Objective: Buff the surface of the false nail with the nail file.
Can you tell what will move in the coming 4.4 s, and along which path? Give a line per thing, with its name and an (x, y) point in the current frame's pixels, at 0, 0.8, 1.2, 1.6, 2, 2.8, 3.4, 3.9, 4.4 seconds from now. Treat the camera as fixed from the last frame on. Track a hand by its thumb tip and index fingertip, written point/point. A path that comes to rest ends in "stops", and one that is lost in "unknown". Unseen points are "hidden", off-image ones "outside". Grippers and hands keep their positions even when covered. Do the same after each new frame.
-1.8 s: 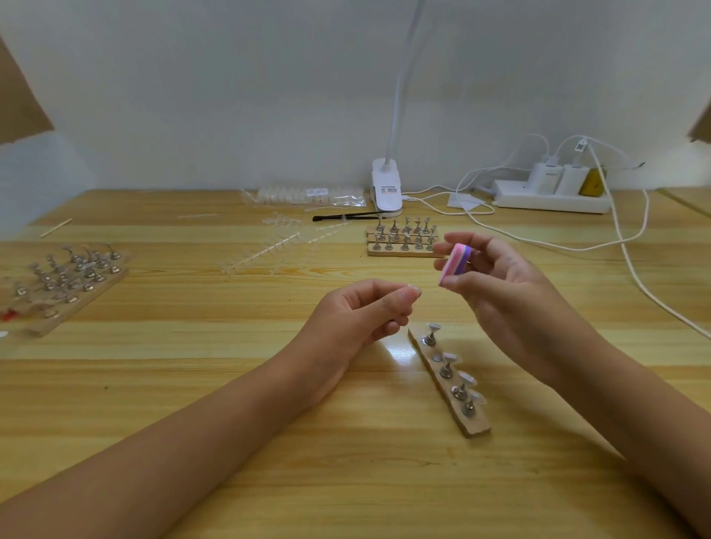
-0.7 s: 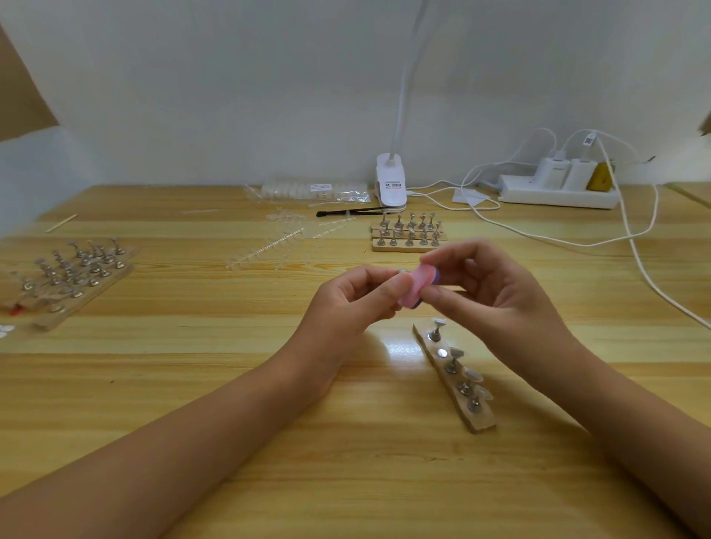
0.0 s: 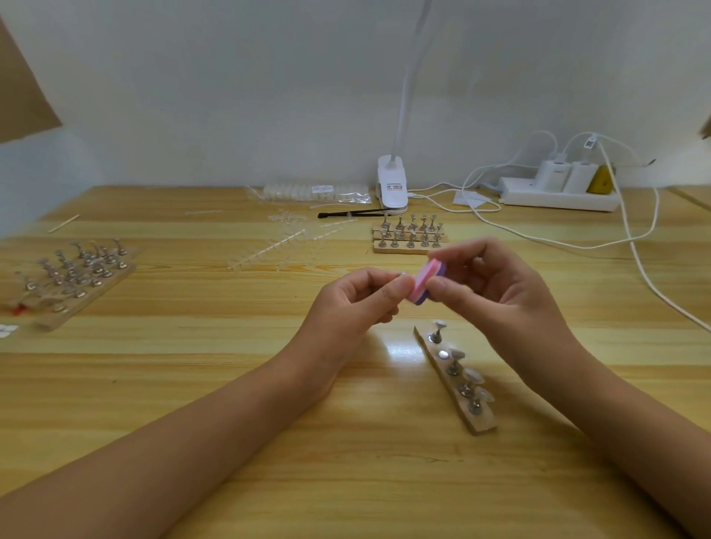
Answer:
pink and purple nail buffer: (427, 281) (433, 286) (436, 296) (436, 301) (433, 293) (429, 294) (433, 289) (444, 308) (436, 301)
left hand: (409, 282)/(416, 284) (421, 293)/(421, 296) (429, 296)/(431, 303) (426, 277)/(418, 297) (424, 289)/(422, 302) (421, 285)/(418, 299) (426, 289)/(423, 299) (434, 305)/(431, 314) (426, 290)/(420, 306)
right hand: (434, 287)/(432, 260) (441, 280)/(418, 252) (444, 285)/(410, 262) (444, 290)/(412, 269) (441, 284)/(420, 269) (442, 286)/(429, 271) (443, 283)/(427, 268) (441, 290)/(416, 278) (440, 288)/(420, 275)

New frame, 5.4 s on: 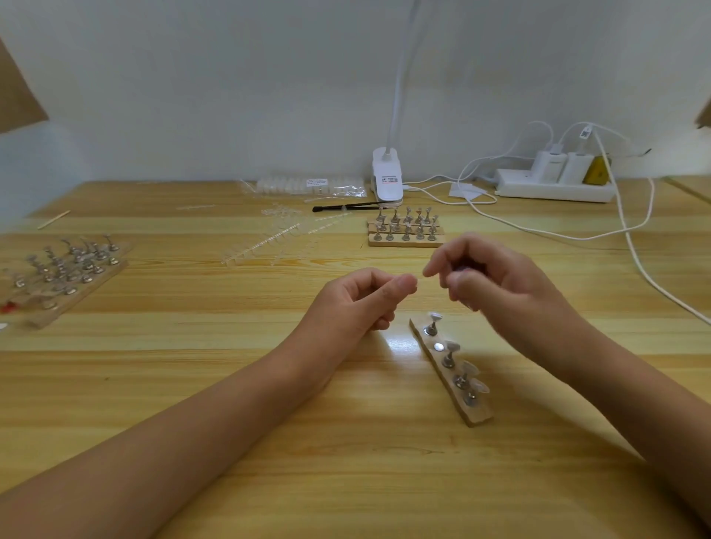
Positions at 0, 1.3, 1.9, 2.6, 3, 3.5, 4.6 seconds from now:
pink and purple nail buffer: (467, 267) (485, 305) (489, 320) (491, 306) (493, 311) (495, 318) (496, 319)
left hand: (418, 278)/(417, 294) (413, 313)/(424, 303) (439, 325)/(429, 327) (427, 330)/(424, 323) (427, 331)/(425, 322) (435, 357)/(445, 350) (453, 350)/(452, 338)
right hand: (449, 280)/(426, 279) (456, 332)/(450, 331) (453, 353)/(448, 340) (458, 319)/(448, 337) (454, 316)/(444, 341) (462, 349)/(448, 345) (462, 346)/(454, 352)

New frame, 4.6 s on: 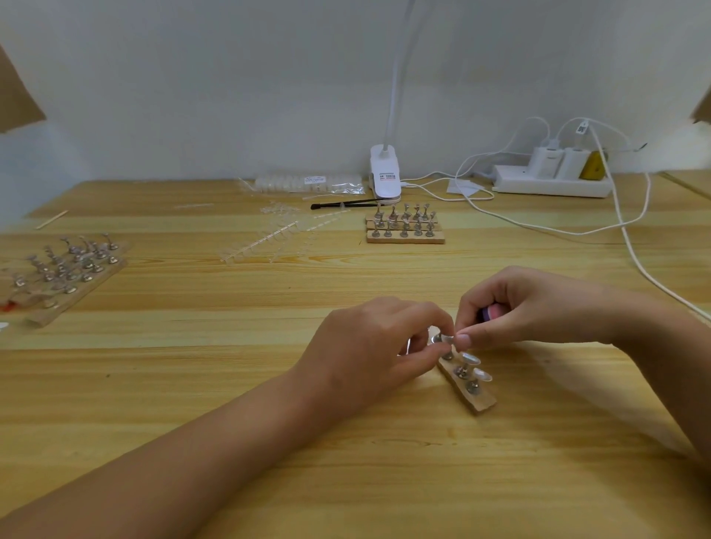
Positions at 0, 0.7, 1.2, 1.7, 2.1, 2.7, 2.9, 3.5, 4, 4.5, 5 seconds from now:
pink and purple nail buffer: (492, 312) (497, 312) (495, 314) (493, 319) (494, 318) (506, 314) (505, 310) (476, 280) (471, 286) (475, 259) (434, 267)
false nail on metal stand: (448, 348) (448, 348) (448, 348) (448, 348) (448, 348) (455, 347) (427, 300) (421, 269) (422, 286) (422, 281) (401, 272)
left hand: (450, 344)/(449, 332) (455, 338)/(452, 331) (450, 339)/(447, 333) (447, 348)/(437, 346) (446, 355)/(431, 342) (453, 351)/(440, 348) (436, 313)/(423, 304) (412, 279)/(423, 270) (421, 267)/(434, 287) (417, 278)/(429, 287) (415, 280)/(411, 276)
right hand: (459, 339)/(452, 345) (462, 339)/(461, 348) (460, 337)/(456, 348) (461, 342)/(456, 351) (462, 342)/(452, 351) (461, 336)/(454, 347) (461, 328)/(451, 343) (428, 292)/(423, 280) (425, 300)/(424, 283) (472, 266)/(455, 238) (439, 269)/(414, 242)

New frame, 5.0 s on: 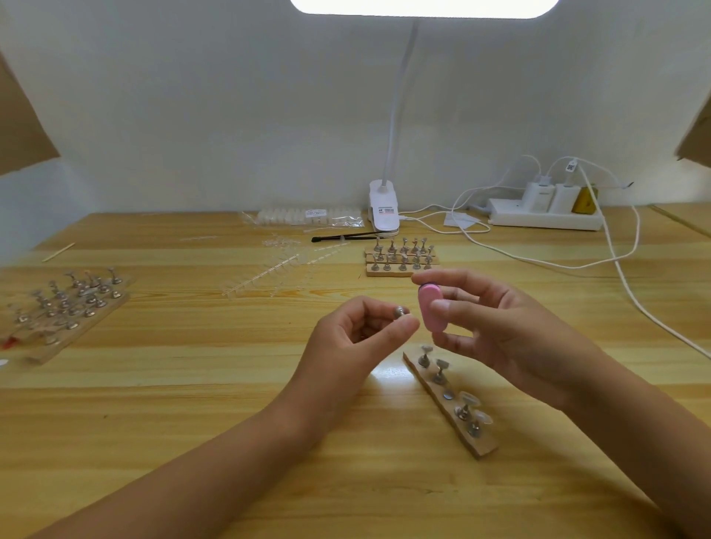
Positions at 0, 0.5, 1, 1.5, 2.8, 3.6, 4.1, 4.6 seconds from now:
pink and purple nail buffer: (432, 308) (430, 316) (428, 322) (424, 326) (426, 307) (415, 317) (405, 339) (416, 329)
left hand: (414, 321)/(409, 316) (421, 325)/(417, 320) (423, 330)/(420, 329) (420, 318)/(415, 329) (408, 307)/(404, 325) (402, 312)/(402, 331) (405, 312)/(402, 333) (409, 313)/(404, 338)
right hand: (437, 311)/(412, 282) (438, 315)/(413, 290) (439, 321)/(409, 296) (433, 326)/(408, 303) (436, 311)/(431, 290) (424, 321)/(417, 298) (415, 341)/(406, 317) (427, 328)/(420, 309)

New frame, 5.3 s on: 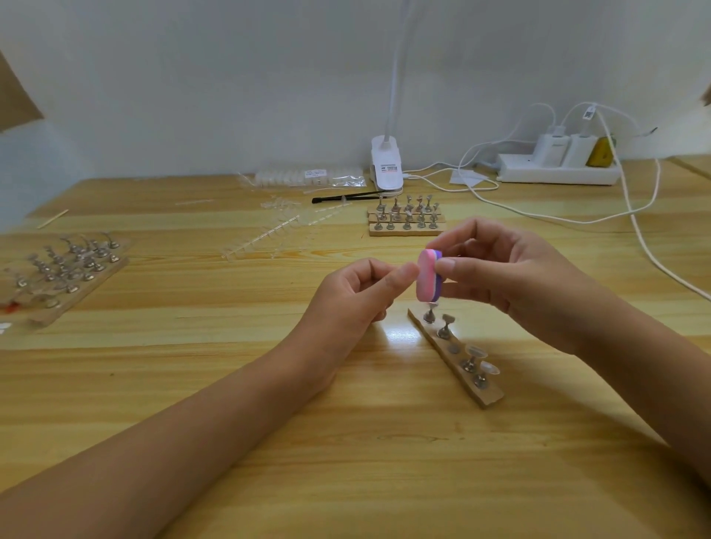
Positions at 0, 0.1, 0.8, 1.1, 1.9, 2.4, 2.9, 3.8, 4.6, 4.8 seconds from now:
pink and purple nail buffer: (429, 276) (431, 290) (420, 284) (412, 293) (430, 267) (431, 290) (436, 270) (431, 274) (449, 240) (486, 251)
right hand: (444, 273)/(429, 256) (434, 286)/(427, 270) (436, 284)/(431, 262) (418, 292)/(424, 272) (442, 262)/(439, 247) (432, 282)/(423, 268) (441, 267)/(425, 257) (439, 274)/(422, 259) (459, 240)/(450, 228) (479, 252)/(472, 245)

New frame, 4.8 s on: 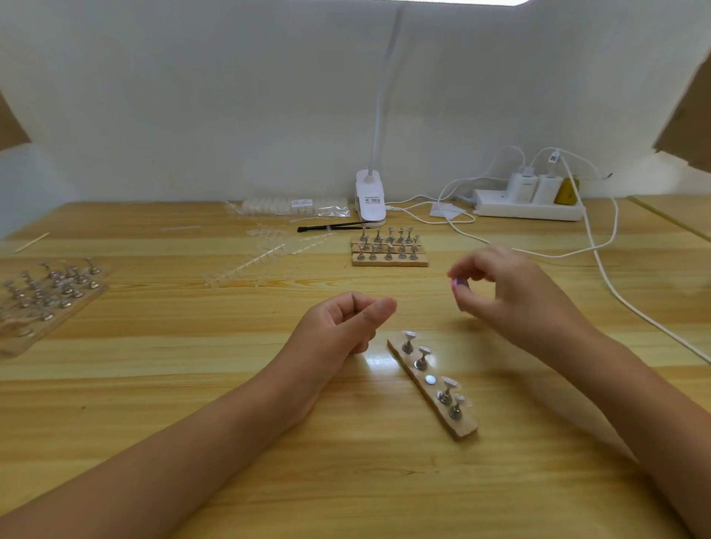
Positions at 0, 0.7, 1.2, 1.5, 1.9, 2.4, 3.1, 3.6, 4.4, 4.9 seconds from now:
pink and purple nail buffer: (459, 286) (447, 310) (447, 310) (447, 310) (447, 310) (447, 310) (447, 310) (447, 310) (447, 310) (458, 315)
false nail on metal stand: hidden (405, 322) (452, 338) (441, 362) (434, 369) (427, 372) stops
false nail on metal stand: (447, 391) (447, 391) (447, 391) (447, 391) (447, 391) (447, 391) (440, 384) (412, 323) (400, 313) (397, 298)
left hand: (391, 304)/(389, 317) (405, 325)/(406, 327) (418, 338)/(417, 354) (429, 376)/(421, 386) (435, 380)/(428, 390) (440, 394)/(445, 385) (440, 389)/(425, 386) (427, 339)/(417, 335) (405, 318)/(415, 318) (395, 299)/(411, 303)
right hand: (454, 286)/(447, 279) (403, 328)/(403, 315) (450, 346)/(451, 342) (442, 369)/(440, 361) (433, 375)/(432, 366) (445, 386)/(433, 361) (443, 390)/(431, 359) (419, 336)/(402, 324) (451, 295)/(429, 265) (459, 308)/(423, 278)

